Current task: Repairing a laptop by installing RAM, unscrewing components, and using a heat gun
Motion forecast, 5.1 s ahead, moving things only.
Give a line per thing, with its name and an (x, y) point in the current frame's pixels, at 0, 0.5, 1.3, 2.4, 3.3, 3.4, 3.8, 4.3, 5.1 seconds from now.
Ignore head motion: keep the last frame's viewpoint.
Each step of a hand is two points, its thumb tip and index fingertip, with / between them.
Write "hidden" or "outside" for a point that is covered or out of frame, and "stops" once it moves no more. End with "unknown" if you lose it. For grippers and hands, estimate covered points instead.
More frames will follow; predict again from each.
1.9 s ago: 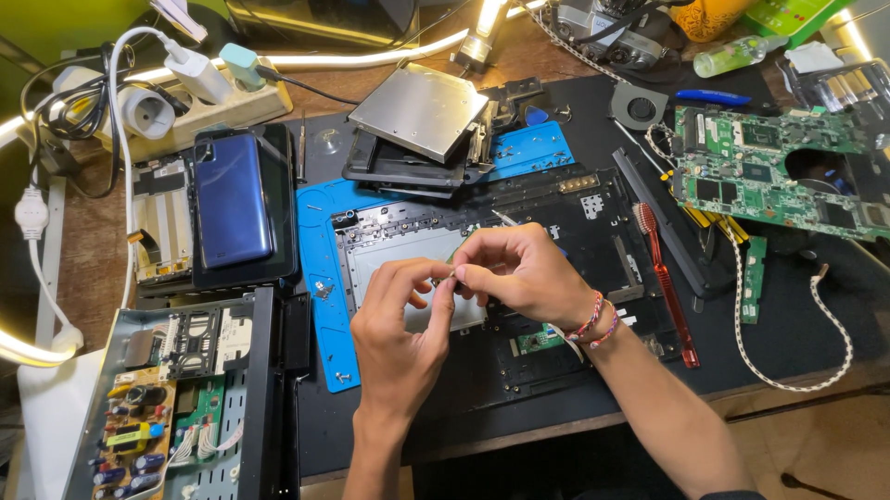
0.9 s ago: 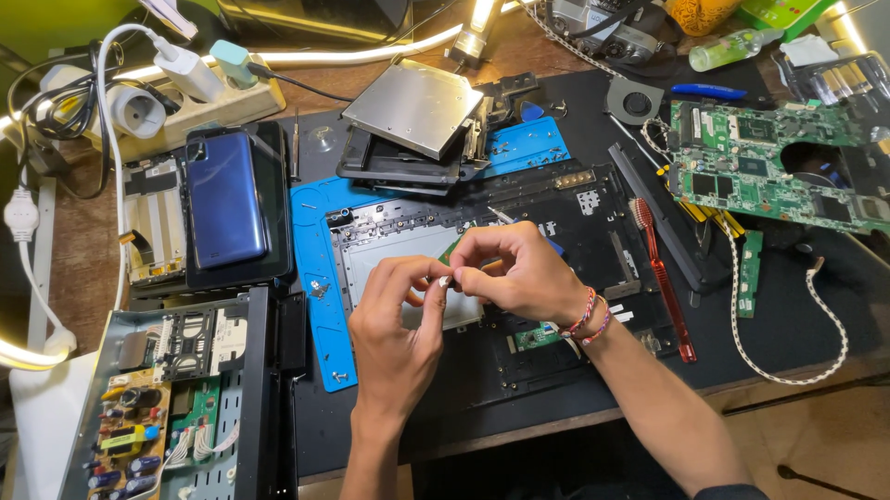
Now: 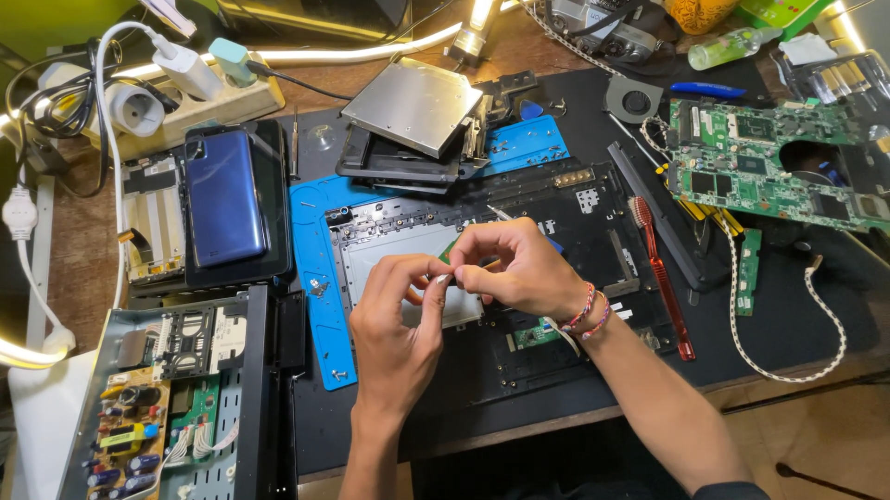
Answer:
small piece of black tape: hidden hidden hidden hidden (453, 279) (452, 279) (460, 277) (463, 276) (467, 242)
right hand: (452, 277)/(454, 276) (464, 281)/(459, 283) (458, 278)/(462, 289) (459, 280)/(460, 289) (452, 267)/(452, 278) (451, 267)/(452, 281) (458, 262)/(453, 278) (463, 257)/(463, 278) (472, 230)/(462, 226)

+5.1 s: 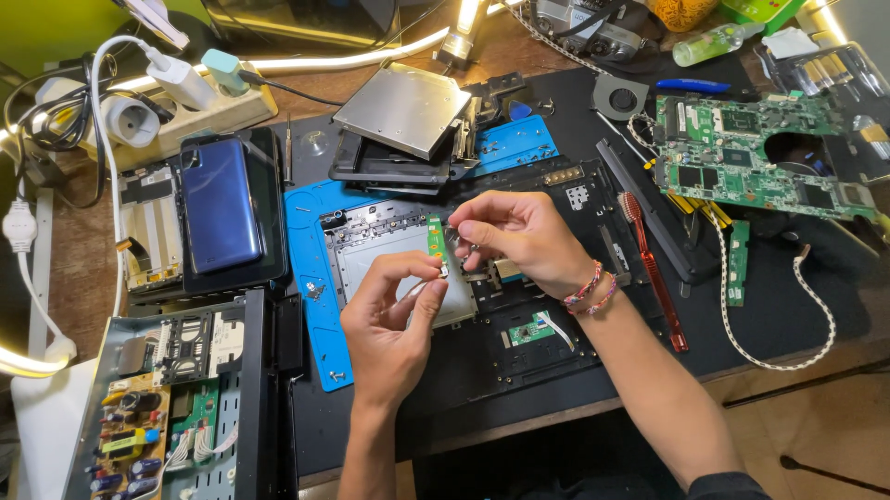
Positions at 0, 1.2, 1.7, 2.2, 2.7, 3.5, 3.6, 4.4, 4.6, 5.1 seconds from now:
narrow green circuit board with white ribbon cable: (437, 243) (464, 234) (802, 306) outside outside outside outside (841, 407) (717, 321) (606, 275)
small piece of black tape: (458, 242) (467, 277) (618, 305) (769, 332) outside outside outside hidden hidden hidden
left hand: (441, 279)/(435, 274) (474, 312)/(482, 316) (769, 383)/(800, 406) outside outside outside outside (849, 435)/(820, 420) (686, 332)/(678, 298) (600, 258)/(577, 226)
right hand: (462, 229)/(453, 226) (473, 288)/(458, 271) (765, 327)/(767, 323) outside outside outside outside (821, 388)/(813, 381) (713, 347)/(714, 323) (616, 296)/(616, 264)

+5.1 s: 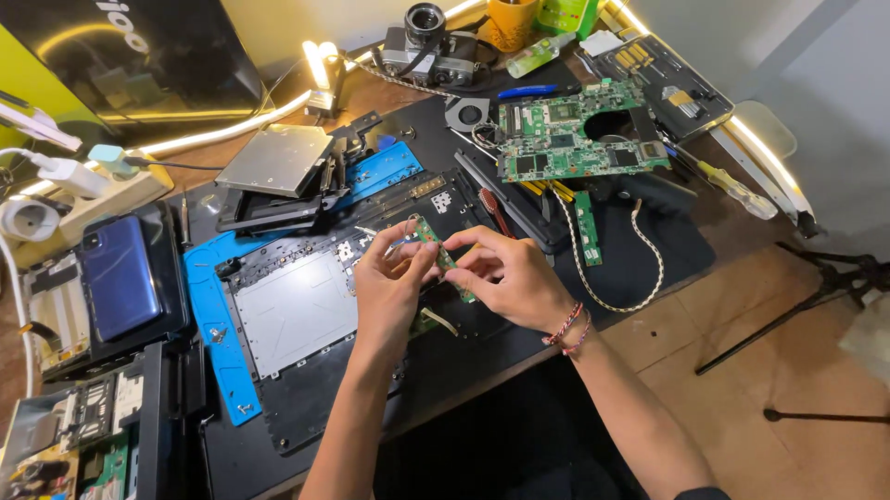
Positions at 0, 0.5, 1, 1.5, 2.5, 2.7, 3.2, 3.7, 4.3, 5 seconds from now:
narrow green circuit board with white ribbon cable: (444, 260) (462, 249) (401, 219) (378, 209) (376, 226) (384, 230) (373, 238) (365, 237) (365, 231) (385, 211)
red toothbrush: (499, 219) (498, 223) (454, 226) (426, 193) (425, 213) (440, 222) (423, 213) (417, 247) (422, 252) (442, 203)
left hand: (434, 246)/(418, 225) (454, 222)/(446, 216) (396, 209)/(404, 204) (374, 216)/(384, 208) (368, 221)/(379, 214) (373, 218)/(391, 217) (361, 220)/(375, 222) (353, 214)/(376, 218) (358, 213)/(368, 213) (382, 211)/(382, 209)
right hand: (450, 274)/(446, 248) (507, 243)/(510, 230) (463, 217)/(449, 216) (427, 186)/(418, 186) (426, 205)/(422, 208) (423, 215)/(419, 217) (420, 211)/(415, 206) (415, 242)/(413, 243) (421, 244)/(421, 246) (424, 207)/(426, 207)

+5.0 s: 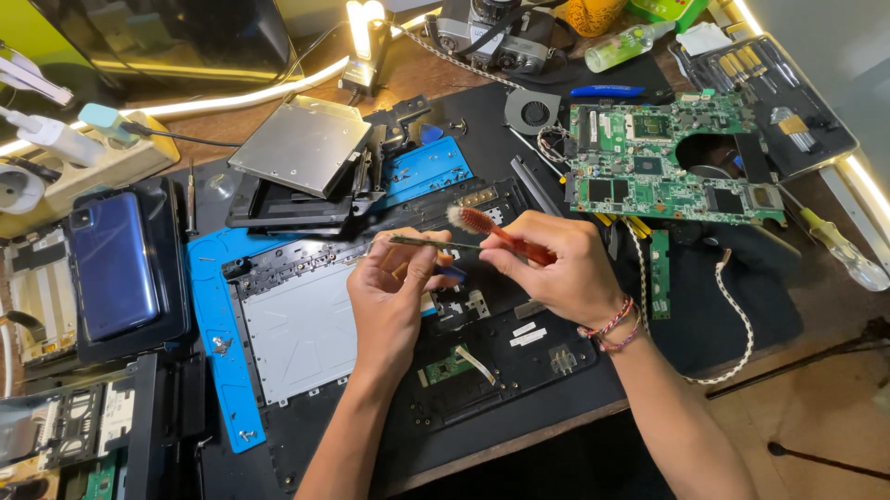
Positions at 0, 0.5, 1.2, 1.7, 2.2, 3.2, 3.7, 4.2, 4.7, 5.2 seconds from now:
narrow green circuit board with white ribbon cable: (435, 243) (476, 230) (467, 239) (493, 241) (494, 230) (444, 215) (448, 207) (452, 216) stops
red toothbrush: (503, 236) (549, 208) (533, 207) (574, 178) (571, 172) (489, 226) (530, 182) (533, 187) (521, 219) (540, 202)
left hand: (433, 244)/(430, 236) (448, 254)/(436, 231) (428, 252)/(421, 235) (453, 263)/(451, 247) (454, 264)/(459, 260) (425, 258)/(432, 261) (418, 257)/(426, 260) (422, 262)/(429, 264) stops
right hand: (485, 245)/(487, 247) (516, 205)/(518, 208) (511, 213)/(509, 219) (538, 200)/(529, 192) (531, 198)/(533, 168) (488, 233)/(485, 234) (534, 193)/(533, 182) (544, 196)/(536, 189) (522, 225)/(515, 214) (540, 212)/(537, 196)

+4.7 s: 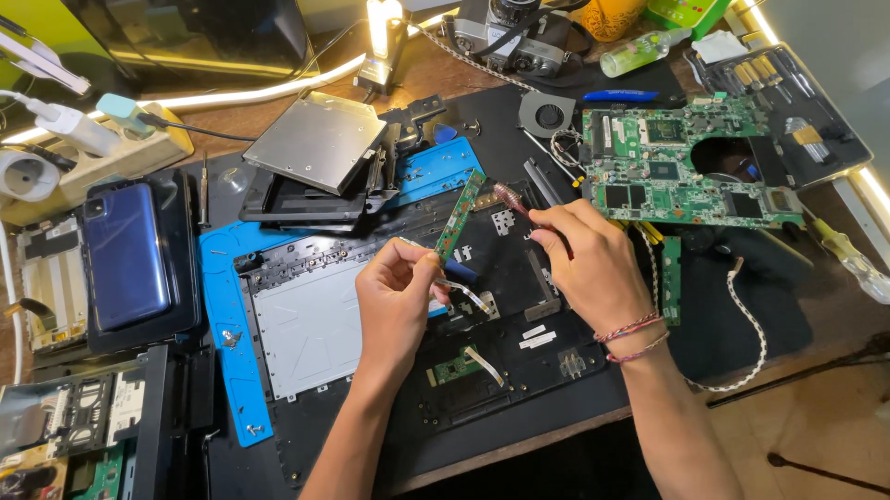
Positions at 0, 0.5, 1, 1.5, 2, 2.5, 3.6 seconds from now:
narrow green circuit board with white ribbon cable: (459, 217) (462, 219) (482, 212) (497, 228) (527, 181) (525, 192) (530, 181)
red toothbrush: (535, 219) (555, 203) (548, 190) (583, 198) (574, 193) (558, 203) (556, 215)
left hand: (437, 260)/(443, 261) (439, 260)/(444, 261) (444, 260)/(451, 258) (438, 249)/(428, 217) (440, 260)/(437, 226) (438, 265)/(441, 240) (444, 267)/(449, 252)
right hand: (536, 226)/(529, 215) (554, 213)/(552, 197) (546, 208)/(548, 179) (551, 222)/(559, 220) (568, 203)/(572, 202) (552, 210)/(560, 211) (565, 205)/(567, 214)

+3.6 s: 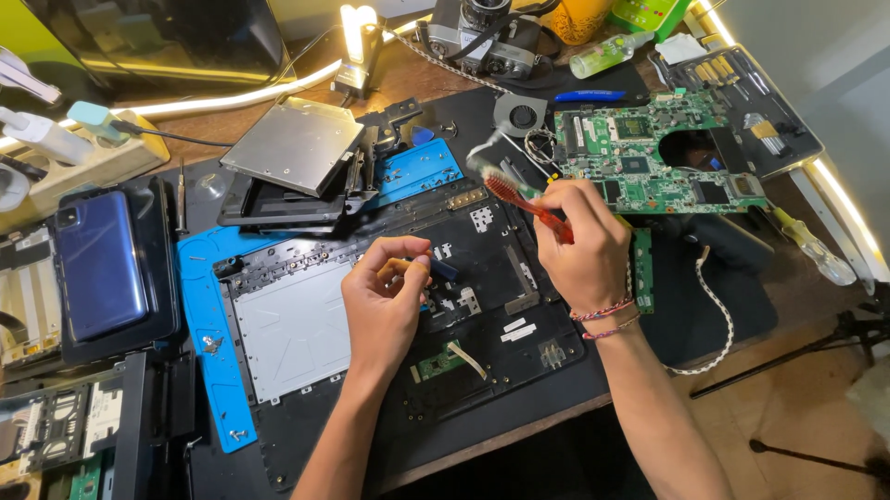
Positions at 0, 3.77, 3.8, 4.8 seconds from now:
red toothbrush: (528, 207) (530, 256) stops
left hand: (424, 262)/(428, 248) outside outside (310, 347)/(312, 327)
right hand: (539, 199)/(540, 207) (356, 358)/(346, 355) (362, 356)/(353, 350) (391, 284)/(384, 283)

